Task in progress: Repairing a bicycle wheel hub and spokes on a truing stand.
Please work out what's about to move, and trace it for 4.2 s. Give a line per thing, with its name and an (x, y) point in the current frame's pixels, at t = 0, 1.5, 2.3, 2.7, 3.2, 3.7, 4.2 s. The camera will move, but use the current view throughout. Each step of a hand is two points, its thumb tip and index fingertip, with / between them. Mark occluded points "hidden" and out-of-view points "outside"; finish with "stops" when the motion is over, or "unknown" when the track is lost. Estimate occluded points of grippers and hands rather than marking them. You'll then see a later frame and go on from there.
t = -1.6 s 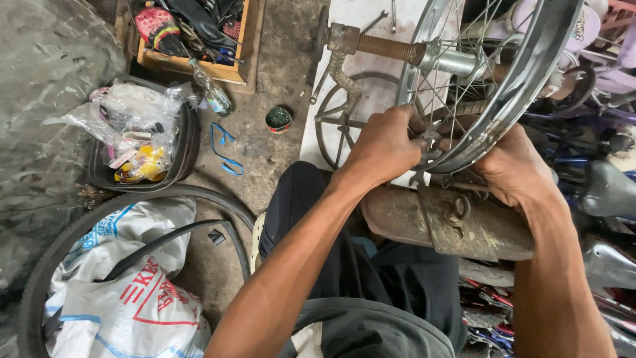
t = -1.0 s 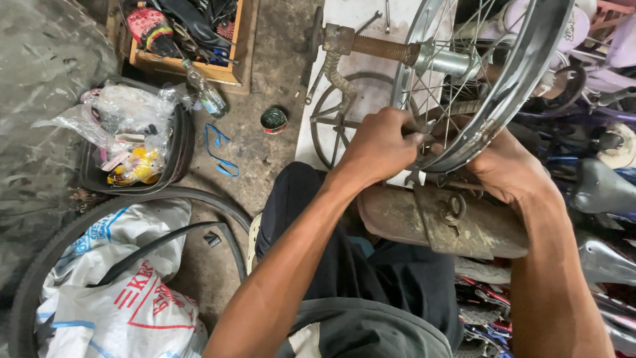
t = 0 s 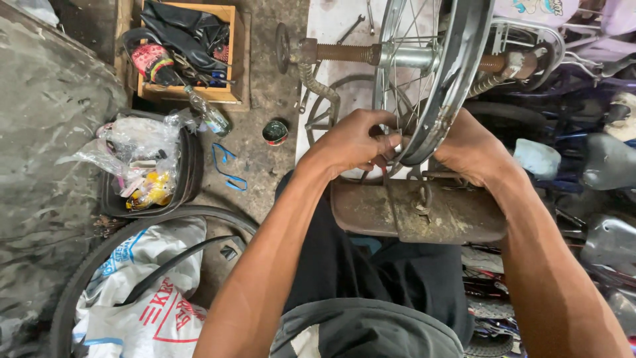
left hand: (402, 140)/(398, 125) (395, 136)/(396, 134) (414, 133)/(393, 138) (419, 131)/(392, 114) (397, 114)/(390, 117) (395, 127)/(405, 127) (408, 130)/(405, 124)
right hand: (399, 146)/(409, 137) (407, 142)/(410, 129) (414, 136)/(411, 132) (421, 131)/(416, 136) (426, 145)/(416, 140) (409, 139)/(405, 133) (407, 136)/(402, 132)

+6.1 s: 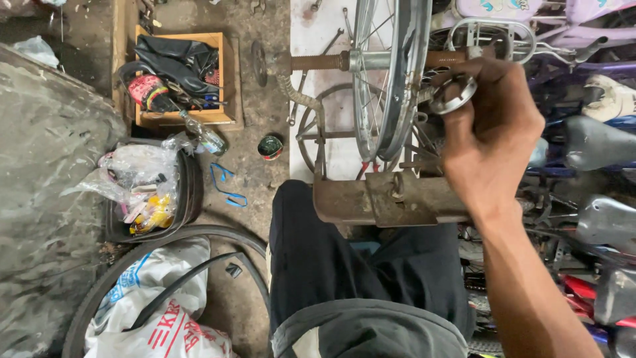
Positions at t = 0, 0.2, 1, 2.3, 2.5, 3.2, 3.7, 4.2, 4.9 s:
round metal spoke wrench: (453, 94) (430, 120) (450, 114) (449, 108) (447, 109) (444, 110) (443, 110) (442, 113) (434, 117)
right hand: (464, 91)/(463, 73) (440, 116)/(440, 102) (456, 116)/(456, 91) (453, 105)/(459, 102) (452, 105)/(458, 103) (448, 107)/(451, 104) (446, 108)/(449, 105) (444, 110)/(447, 106) (436, 115)/(438, 110)

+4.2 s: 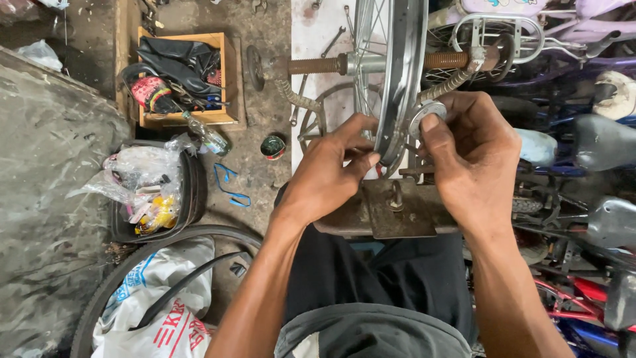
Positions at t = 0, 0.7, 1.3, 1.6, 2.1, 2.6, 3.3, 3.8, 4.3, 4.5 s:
round metal spoke wrench: (428, 119) (420, 123) (435, 115) (498, 179) (457, 183) stops
left hand: (376, 156)/(377, 124) (381, 157)/(382, 126) (376, 153)/(376, 131) (378, 153)/(375, 128) (382, 125)/(378, 104) (367, 117)/(360, 92) (376, 139)/(368, 105) (381, 111)/(369, 98) (362, 102)/(361, 80) (360, 105)/(360, 84)
right hand: (430, 117)/(434, 113) (422, 121)/(424, 116) (439, 114)/(446, 110) (502, 184)/(512, 177) (461, 184)/(472, 178) stops

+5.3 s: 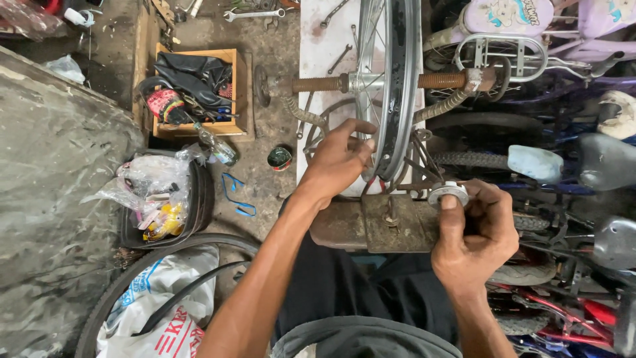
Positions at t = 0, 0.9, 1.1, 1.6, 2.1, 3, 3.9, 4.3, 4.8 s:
left hand: (374, 145)/(376, 132) (369, 133)/(370, 127) (365, 130)/(366, 124) (358, 122)/(364, 98) (373, 146)/(374, 131) (365, 141)/(359, 127) (355, 129)/(356, 116) (372, 142)/(372, 129) (355, 120)/(358, 108)

